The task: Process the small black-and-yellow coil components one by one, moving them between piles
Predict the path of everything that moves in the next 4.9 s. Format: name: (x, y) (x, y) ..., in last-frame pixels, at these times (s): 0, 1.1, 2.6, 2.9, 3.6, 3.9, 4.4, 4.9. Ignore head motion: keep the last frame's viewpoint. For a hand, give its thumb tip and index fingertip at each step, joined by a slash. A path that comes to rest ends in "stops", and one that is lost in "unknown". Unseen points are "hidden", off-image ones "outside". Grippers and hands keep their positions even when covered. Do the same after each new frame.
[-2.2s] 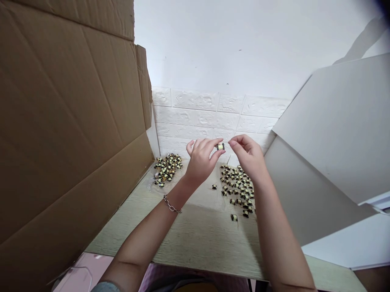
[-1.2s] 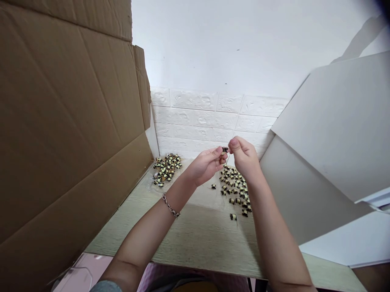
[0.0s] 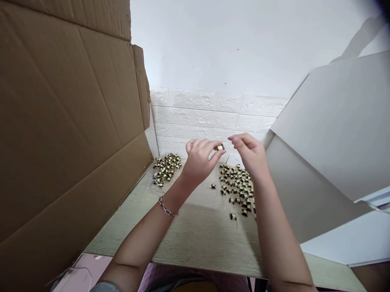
right hand: (234, 139)/(228, 140) (223, 149)/(221, 152) (227, 147)/(225, 149) (226, 148)/(225, 150) (227, 148)/(223, 149) (230, 148)/(225, 150) (230, 149)/(229, 153) (231, 147)/(231, 149)

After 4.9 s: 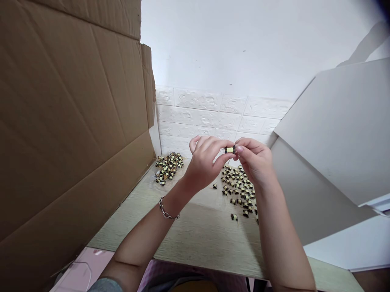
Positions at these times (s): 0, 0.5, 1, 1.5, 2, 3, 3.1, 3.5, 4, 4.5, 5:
small black-and-yellow coil component: (230, 150) (230, 151) (231, 151) (231, 151) (227, 146) (226, 145) (225, 144) (221, 145) (223, 152) (226, 162) (223, 149)
left hand: (235, 153)/(233, 148) (234, 154)/(233, 149) (234, 154)/(235, 151) (235, 155)/(235, 151) (231, 150)/(232, 144) (223, 142)/(227, 149) (221, 141)/(225, 149) (218, 141)/(224, 147) (221, 148)/(225, 154) (227, 158)/(230, 165) (228, 153)/(225, 148)
right hand: (236, 148)/(235, 150) (234, 149)/(234, 153) (234, 149)/(234, 152) (234, 149)/(234, 153) (234, 149)/(234, 149) (235, 149)/(229, 148) (234, 148)/(230, 147) (231, 145)/(227, 146) (229, 148)/(226, 151) (224, 153)/(221, 154) (233, 148)/(231, 146)

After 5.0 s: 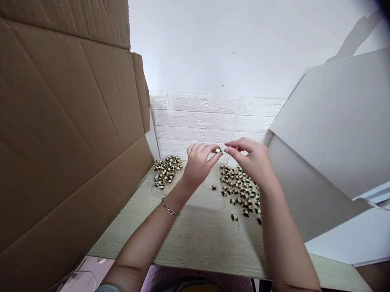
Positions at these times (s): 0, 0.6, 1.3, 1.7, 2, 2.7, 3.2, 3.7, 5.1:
left hand: (222, 154)/(220, 149) (221, 153)/(218, 148) (223, 154)/(221, 148) (223, 154)/(222, 148) (223, 154)/(222, 148) (223, 154)/(222, 148) (222, 153)/(222, 147) (225, 156)/(225, 150) (210, 144)/(213, 147)
right hand: (227, 149)/(225, 147) (226, 149)/(223, 151) (226, 147)/(225, 150) (225, 146)/(224, 150) (224, 147)/(223, 151) (223, 148)/(224, 152) (223, 147)/(223, 152) (224, 149)/(227, 155) (219, 150)/(220, 152)

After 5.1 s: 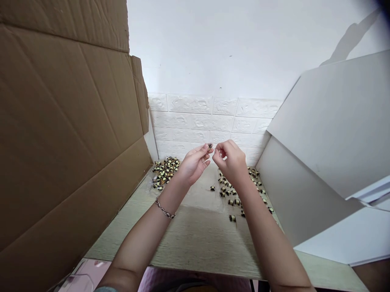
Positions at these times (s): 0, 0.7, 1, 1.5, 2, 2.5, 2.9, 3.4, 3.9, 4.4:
left hand: (208, 145)/(211, 148) (209, 144)/(212, 147) (209, 145)/(212, 149) (211, 144)/(216, 147) (212, 145)/(218, 148) (212, 146)/(219, 148) (212, 146)/(220, 150) (212, 146)/(216, 153) (207, 143)/(213, 144) (206, 144)/(213, 145)
right hand: (217, 151)/(217, 153) (217, 151)/(217, 154) (219, 150)/(217, 149) (221, 150)/(215, 147) (220, 152)/(215, 147) (219, 152)/(214, 148) stops

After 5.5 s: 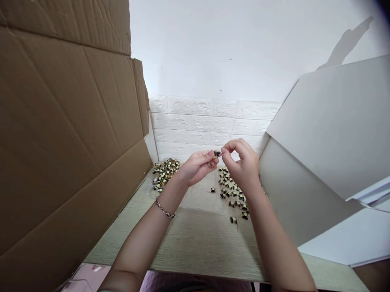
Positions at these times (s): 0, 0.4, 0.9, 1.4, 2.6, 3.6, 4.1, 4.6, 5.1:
left hand: (215, 151)/(219, 156) (214, 151)/(216, 157) (210, 149)/(215, 153) (211, 148)/(218, 146) (214, 151)/(221, 152) (215, 148)/(220, 155) (218, 150)/(222, 156) (226, 159)/(226, 151) (224, 164)/(227, 160)

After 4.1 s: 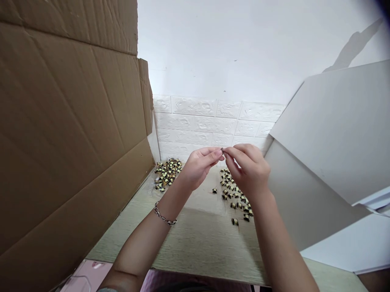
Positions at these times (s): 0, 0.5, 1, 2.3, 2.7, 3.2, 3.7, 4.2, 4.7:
small black-and-yellow coil component: (222, 151) (223, 155) (224, 160) (220, 158) (218, 157) (216, 153) (218, 153) (221, 154) (222, 153)
left hand: (222, 151)/(226, 157) (229, 160)/(229, 152) (227, 165)/(230, 161) (222, 161)/(218, 158) (221, 160)/(216, 159) (219, 155)/(216, 154) (223, 156)/(219, 152) (226, 158)/(223, 152) (226, 158)/(226, 151)
right hand: (228, 156)/(221, 152) (236, 150)/(229, 152) (227, 154)/(225, 156) (224, 157)/(224, 161) (222, 157)/(222, 161) (225, 154)/(222, 158) (230, 153)/(228, 155) (229, 152)/(228, 154) (227, 153)/(226, 156)

